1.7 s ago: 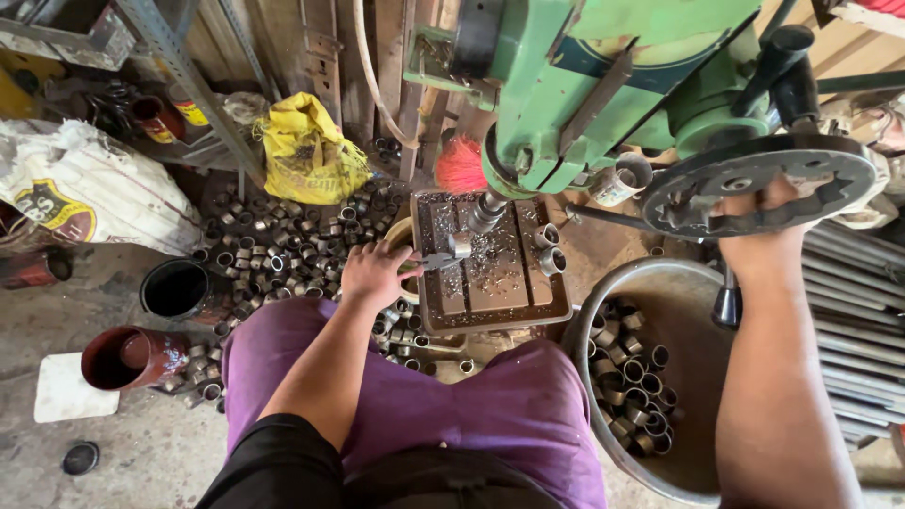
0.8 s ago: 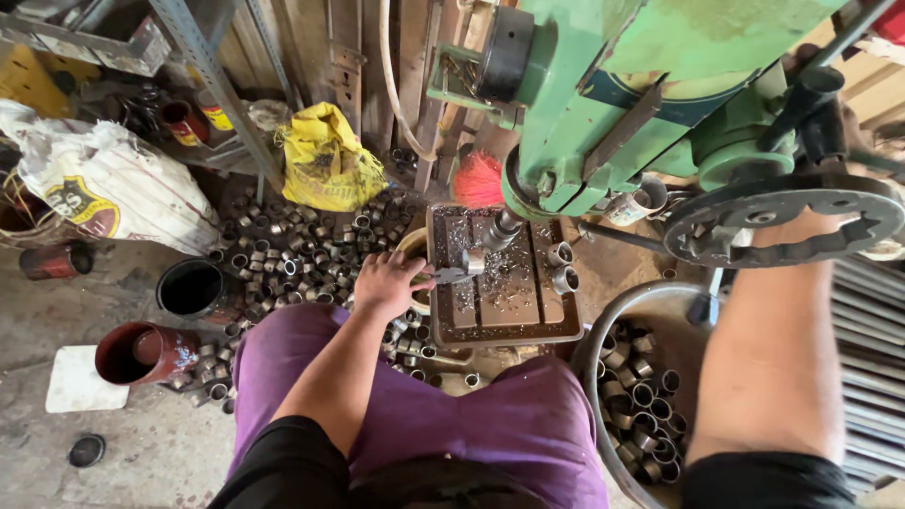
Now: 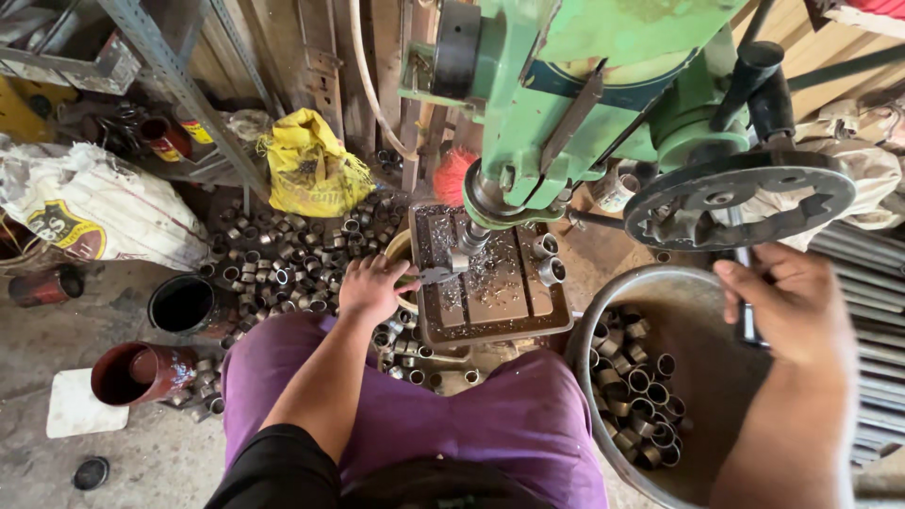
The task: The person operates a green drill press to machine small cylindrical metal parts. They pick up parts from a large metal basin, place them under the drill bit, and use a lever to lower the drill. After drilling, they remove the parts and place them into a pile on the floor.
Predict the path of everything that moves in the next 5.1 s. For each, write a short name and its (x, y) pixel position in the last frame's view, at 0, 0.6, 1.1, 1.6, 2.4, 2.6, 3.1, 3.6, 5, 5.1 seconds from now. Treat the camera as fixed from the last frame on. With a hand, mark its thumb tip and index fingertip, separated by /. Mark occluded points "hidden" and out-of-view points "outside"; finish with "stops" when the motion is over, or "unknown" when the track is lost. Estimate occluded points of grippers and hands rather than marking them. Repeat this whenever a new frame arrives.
metal pliers: (424, 277) (422, 273) (422, 274) (402, 266) (379, 276) (323, 281) (418, 294) (478, 338) (431, 272) (430, 273)
drill press feed lever with black knobs: (738, 240) (729, 228) (708, 231) (710, 220) (832, 196) (832, 196) (832, 196) (832, 196) (754, 230) (764, 229)
short steel sleeve: (458, 260) (458, 257) (457, 259) (441, 246) (417, 256) hidden hidden hidden hidden hidden
short steel sleeve: hidden hidden hidden hidden hidden hidden (635, 354) (532, 332) (467, 253) (466, 254)
left hand: (414, 281)/(404, 264) (416, 280)/(403, 264) (413, 278)/(404, 264) (384, 276)/(388, 259) (357, 290)/(366, 271) (339, 293)/(315, 275) (394, 313)/(407, 297) (439, 355)/(470, 343) (420, 284)/(415, 267) (420, 284)/(415, 265)
right hand: (724, 269)/(727, 279) (713, 265)/(714, 268) (689, 252)/(687, 246) (752, 272)/(886, 260) (631, 386)/(631, 375) (640, 389)/(648, 384) (656, 352)/(651, 340) (535, 347)/(537, 315) (734, 274)/(738, 258) (748, 267)/(744, 262)

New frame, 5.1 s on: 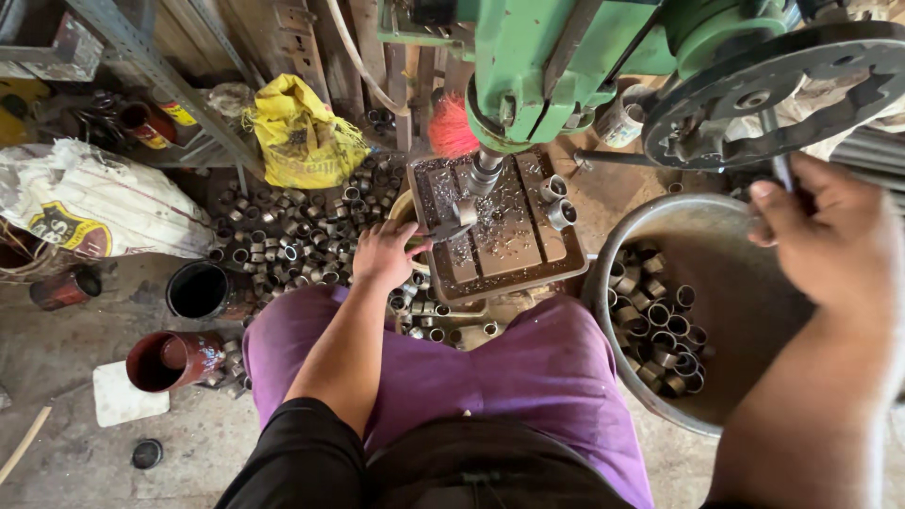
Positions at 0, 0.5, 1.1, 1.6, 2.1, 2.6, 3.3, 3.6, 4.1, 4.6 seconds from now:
drill press feed lever with black knobs: (775, 144) (739, 156) (739, 149) (735, 149) (725, 148) (720, 149) (717, 151) (721, 155) (714, 157) (705, 170)
right hand: (759, 186)/(755, 182) (718, 182)/(717, 166) (721, 174)/(715, 184) (718, 173)/(712, 178) (710, 172)/(702, 176) (704, 172)/(695, 172) (706, 170)/(696, 178) (708, 171)/(690, 179) (700, 168)/(683, 182) (771, 67)/(732, 61)

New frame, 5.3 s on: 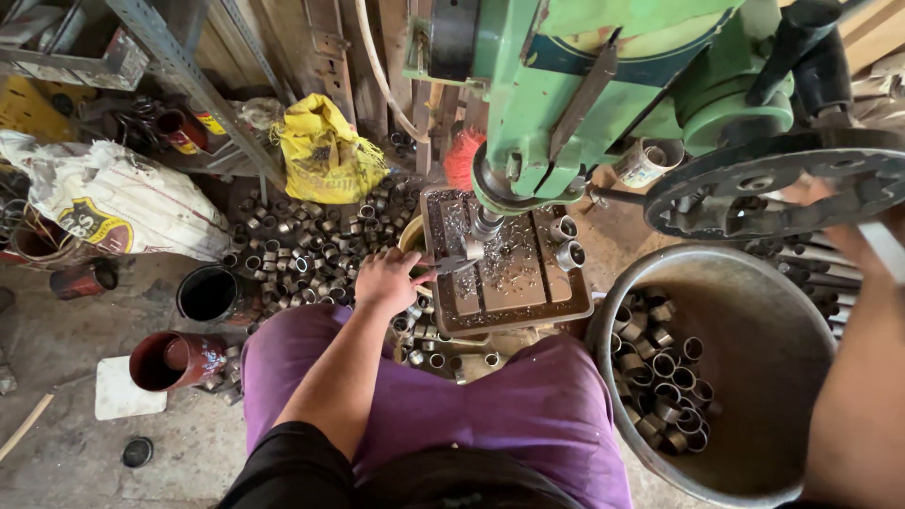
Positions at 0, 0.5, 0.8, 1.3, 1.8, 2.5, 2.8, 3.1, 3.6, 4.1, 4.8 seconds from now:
metal pliers: (438, 267) (439, 265) (440, 264) (438, 263) (441, 261) (421, 250) (377, 260) (329, 275) (410, 274) (489, 329) (487, 334)
drill press feed lever with black knobs: (870, 229) (767, 230) (805, 221) (759, 226) (784, 228) (904, 192) stops
short steel sleeve: (472, 249) (473, 246) (475, 246) (473, 246) (475, 244) (455, 233) (407, 239) hidden hidden hidden hidden
short steel sleeve: hidden hidden hidden hidden hidden hidden hidden hidden (672, 361) (561, 334) (539, 332)
left hand: (431, 276)/(418, 257) (433, 273)/(418, 256) (433, 272)/(416, 257) (432, 273)/(418, 256) (434, 273)/(417, 254) (394, 274)/(399, 242) (349, 285)/(354, 266) (322, 298)/(292, 275) (381, 301)/(390, 290) (447, 342)/(474, 333) (444, 341)/(449, 332)
right hand: (796, 186)/(782, 176) (747, 258)/(742, 236) (791, 261)/(774, 240) (741, 265)/(739, 233) (809, 279)/(851, 250) (773, 323)/(803, 306) (674, 384)/(683, 379) (649, 385)/(672, 372) (667, 371)/(677, 353) (568, 353)/(572, 319) (559, 311)/(542, 329)

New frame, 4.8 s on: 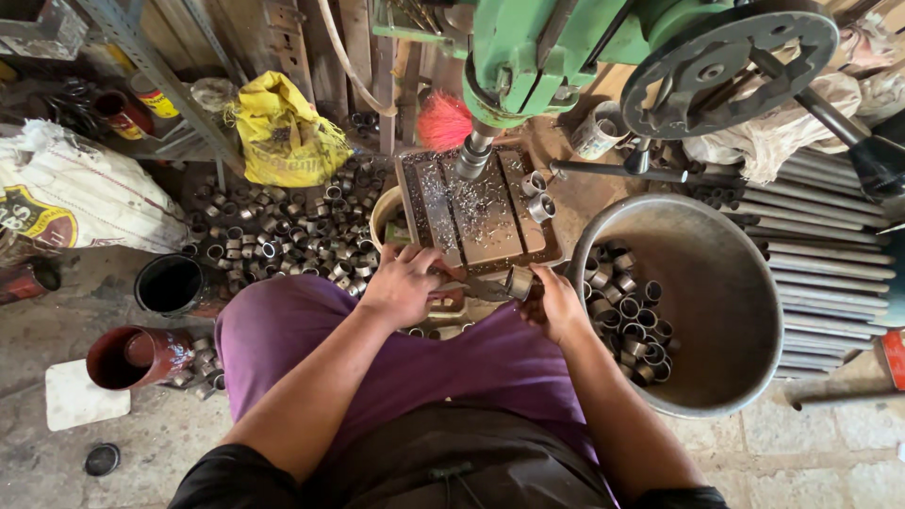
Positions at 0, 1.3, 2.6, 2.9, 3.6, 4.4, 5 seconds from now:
metal pliers: (471, 287) (418, 226) stops
drill press feed lever with black knobs: (817, 106) (811, 134) (713, 143) (711, 146) (703, 146) (690, 143) (678, 151)
short steel sleeve: (519, 283) (450, 206) (456, 203) (458, 202) (457, 201) (454, 201) (450, 205)
left hand: (429, 296)/(433, 288) (402, 239)/(398, 218) (404, 239)/(399, 216) (410, 235)/(402, 213) (420, 232)/(400, 214) (419, 230)/(396, 218) (413, 230)/(390, 223)
right hand: (537, 263)/(521, 283) (777, 197)/(804, 158) (700, 172)/(696, 196) (688, 173)/(688, 186) (684, 169)/(680, 176) (673, 168)/(668, 173) (667, 137)/(658, 144)

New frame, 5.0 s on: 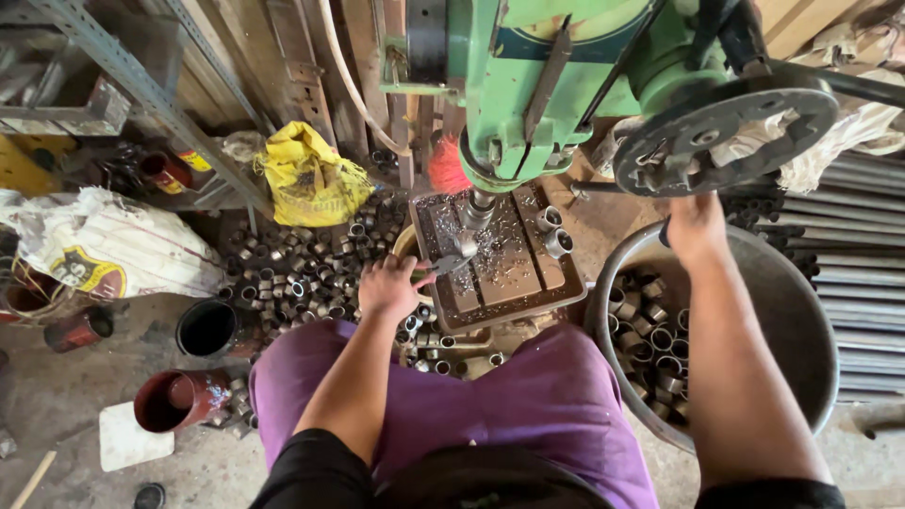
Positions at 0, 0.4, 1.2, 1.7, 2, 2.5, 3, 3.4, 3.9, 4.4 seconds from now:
metal pliers: (437, 267) (435, 270) (434, 265) (436, 264) (437, 265) (422, 261) (407, 255) (340, 281) (302, 288) (321, 290)
drill press feed lever with black knobs: (693, 184) (701, 200) (741, 186) (727, 184) (699, 179) (721, 161) (849, 151) stops
short steel sleeve: (465, 246) (466, 249) (465, 244) (467, 245) (468, 245) (460, 238) (436, 232) (365, 258) hidden hidden
short steel sleeve: hidden hidden hidden hidden hidden hidden hidden hidden (655, 325) (615, 323)
left hand: (430, 274)/(407, 267) (429, 277)/(410, 267) (425, 276)/(408, 261) (426, 275)/(408, 260) (428, 272)/(409, 264) (422, 266)/(408, 253) (381, 283)/(380, 257) (320, 317)/(316, 298) (317, 295)/(285, 285) (321, 316)/(304, 289)
right hand: (679, 171)/(672, 177) (780, 33)/(752, 23) (713, 216)/(716, 201) (713, 213)/(709, 203) (677, 205)/(678, 202) (811, 230)/outside (730, 312)/(745, 299) (666, 364)/(670, 348) (678, 319)/(660, 316) (643, 313)/(609, 312)

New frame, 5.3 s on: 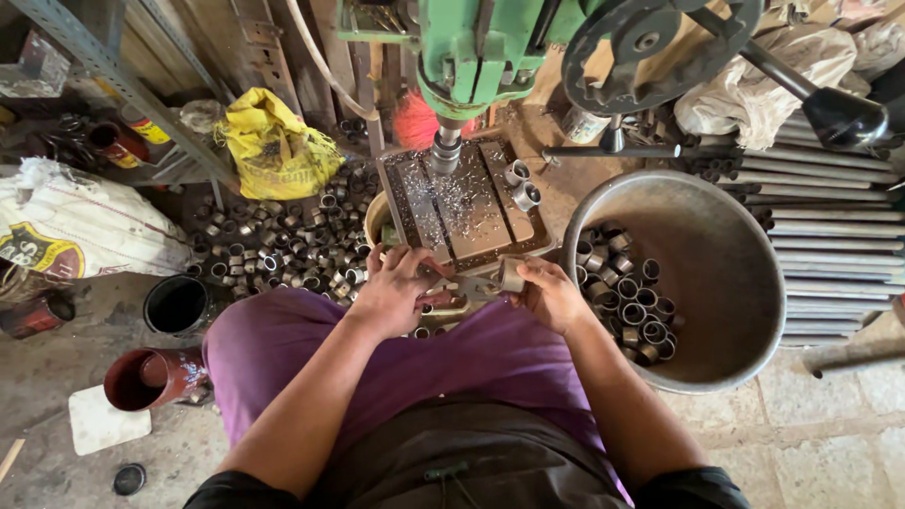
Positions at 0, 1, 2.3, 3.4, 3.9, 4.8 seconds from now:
metal pliers: (460, 286) (402, 228) stops
drill press feed lever with black knobs: (771, 65) (771, 65) (656, 131) (647, 127) stops
short steel sleeve: (512, 274) (431, 207) stops
left hand: (424, 303)/(440, 283) (389, 243)/(381, 222) (394, 241)/(381, 225) (394, 240)/(384, 230) (390, 241)/(385, 221) (399, 239)/(383, 228)
right hand: (522, 265)/(504, 258) (735, 172)/(757, 130) (646, 158)/(654, 167) (641, 158)/(645, 157) (641, 155)/(643, 155) (641, 151)/(633, 156)

